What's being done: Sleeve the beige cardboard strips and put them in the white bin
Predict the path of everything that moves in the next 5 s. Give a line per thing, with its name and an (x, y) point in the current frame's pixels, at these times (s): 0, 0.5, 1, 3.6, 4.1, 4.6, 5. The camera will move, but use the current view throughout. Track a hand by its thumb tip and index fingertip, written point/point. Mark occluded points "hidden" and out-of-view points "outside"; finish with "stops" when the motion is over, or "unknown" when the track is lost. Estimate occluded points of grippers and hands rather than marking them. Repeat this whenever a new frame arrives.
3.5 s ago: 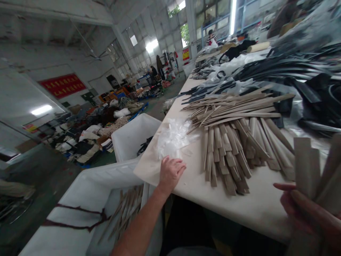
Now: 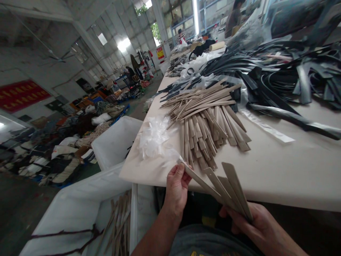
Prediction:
bunch of beige cardboard strips: (233, 196) (223, 182) (222, 178) (253, 157) (246, 153) (222, 166) (215, 175)
beige cardboard strip: (205, 185) (199, 174) (193, 167) hidden hidden hidden hidden
beige cardboard strip: hidden hidden hidden (239, 152) (232, 147) (211, 159) (206, 169)
clear plastic sleeve: (174, 155) (179, 154) (185, 161) hidden hidden hidden hidden
clear plastic sleeve: hidden hidden hidden (168, 125) (198, 161) (192, 172) (185, 173)
left hand: (184, 165)/(184, 168) (197, 170)/(199, 166) (197, 169)/(202, 170) (176, 131)/(176, 133) (187, 158)/(193, 156) (184, 180)/(187, 178) (202, 184)/(208, 181)
right hand: (228, 208)/(224, 217) (213, 189)/(215, 202) (210, 187)/(214, 199) (240, 163)/(232, 169) (233, 158)/(223, 164) (207, 179)/(207, 176) (206, 184)/(206, 183)

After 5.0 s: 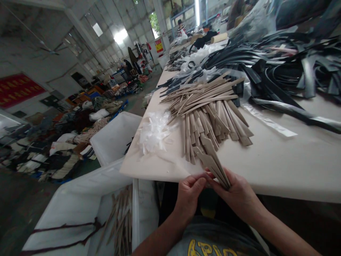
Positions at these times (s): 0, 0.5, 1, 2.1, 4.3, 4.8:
bunch of beige cardboard strips: (217, 169) (246, 176) (228, 179) (231, 179) hidden hidden
beige cardboard strip: (208, 164) (228, 172) (214, 176) (208, 172) hidden hidden
clear plastic sleeve: (186, 168) (187, 158) (187, 155) (191, 152) hidden hidden
left hand: (205, 178)/(210, 175) (190, 159)/(191, 162) (193, 158)/(193, 160) (202, 167)/(205, 170) (116, 166)/(115, 164) (175, 128)/(173, 126)
right hand: (209, 178)/(208, 177) (234, 185)/(235, 204) (224, 189)/(227, 207) (221, 187)/(222, 203) unknown

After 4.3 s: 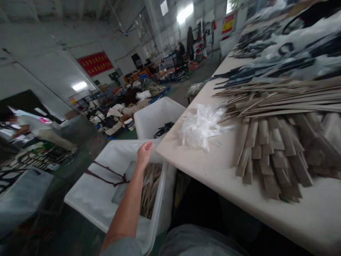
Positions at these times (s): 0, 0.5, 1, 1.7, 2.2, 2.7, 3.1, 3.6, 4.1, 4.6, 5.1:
bunch of beige cardboard strips: hidden hidden outside (310, 203) (303, 202) (318, 199) outside (318, 223) (306, 218) (299, 227) (293, 210)
beige cardboard strip: hidden hidden outside (293, 186) (289, 193) (304, 191) outside (289, 213) (285, 207) (272, 213) (266, 191)
clear plastic sleeve: hidden (228, 126) (242, 119) (263, 179) (244, 171) (255, 171) (246, 169) (246, 164) (243, 165) (234, 159) (257, 175)
clear plastic sleeve: hidden hidden hidden hidden hidden hidden (272, 133) (251, 132) stops
left hand: (156, 144)/(155, 143) (233, 130)/(230, 127) (245, 123)/(246, 123) (246, 173)/(249, 172) (265, 191)/(264, 195) (287, 196)/(275, 195) (257, 174)/(253, 177) (251, 164)/(248, 167) (254, 168)/(251, 170) (255, 176)/(254, 177) (267, 190)/(273, 195)

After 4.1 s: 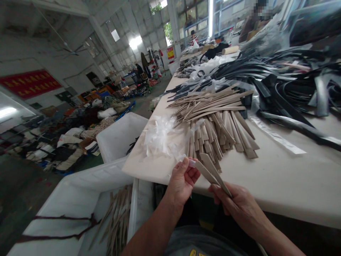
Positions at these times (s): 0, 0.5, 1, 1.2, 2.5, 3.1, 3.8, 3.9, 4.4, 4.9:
bunch of beige cardboard strips: (220, 181) (218, 189) (214, 179) (212, 183) (198, 184) (222, 170) (248, 155) (253, 153) (257, 164) (222, 168)
beige cardboard strip: (210, 179) (204, 187) (199, 173) (197, 177) (182, 178) (83, 183) hidden hidden hidden hidden
clear plastic sleeve: (182, 159) (177, 157) (191, 163) (191, 172) (177, 174) (77, 178) hidden hidden hidden hidden
clear plastic sleeve: (194, 130) (194, 130) (194, 130) (194, 130) (194, 130) (194, 130) (194, 130) (194, 130) (190, 130) (196, 144)
left hand: (187, 159)/(189, 161) (189, 164)/(191, 166) (197, 172)/(202, 174) (191, 169)/(195, 167) (178, 172)/(182, 171) (83, 173)/(88, 169) (172, 146)/(172, 143) (183, 144)/(181, 140) (188, 138)/(185, 139) (197, 148)/(194, 150)
right hand: (212, 187)/(216, 202) (209, 193)/(209, 209) (206, 187)/(209, 206) (205, 188)/(207, 205) (191, 189)/(197, 206) unknown

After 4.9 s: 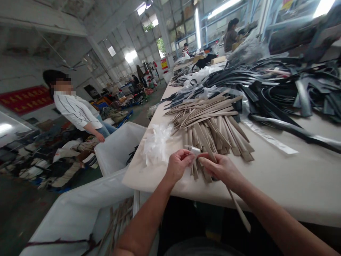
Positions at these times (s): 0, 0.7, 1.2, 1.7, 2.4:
bunch of beige cardboard strips: (221, 174) (201, 153) (235, 194) (225, 202) (219, 196)
clear plastic sleeve: (194, 151) (193, 168) (188, 165) (194, 163) (199, 168)
left hand: (195, 155)/(193, 157) (205, 192)/(206, 196) (197, 171)/(198, 175) (206, 174)/(208, 176) (212, 179)/(214, 177)
right hand: (199, 158)/(200, 163) (188, 149)/(192, 156) (232, 202)/(240, 224) (223, 206)/(230, 225) (221, 199)/(220, 213)

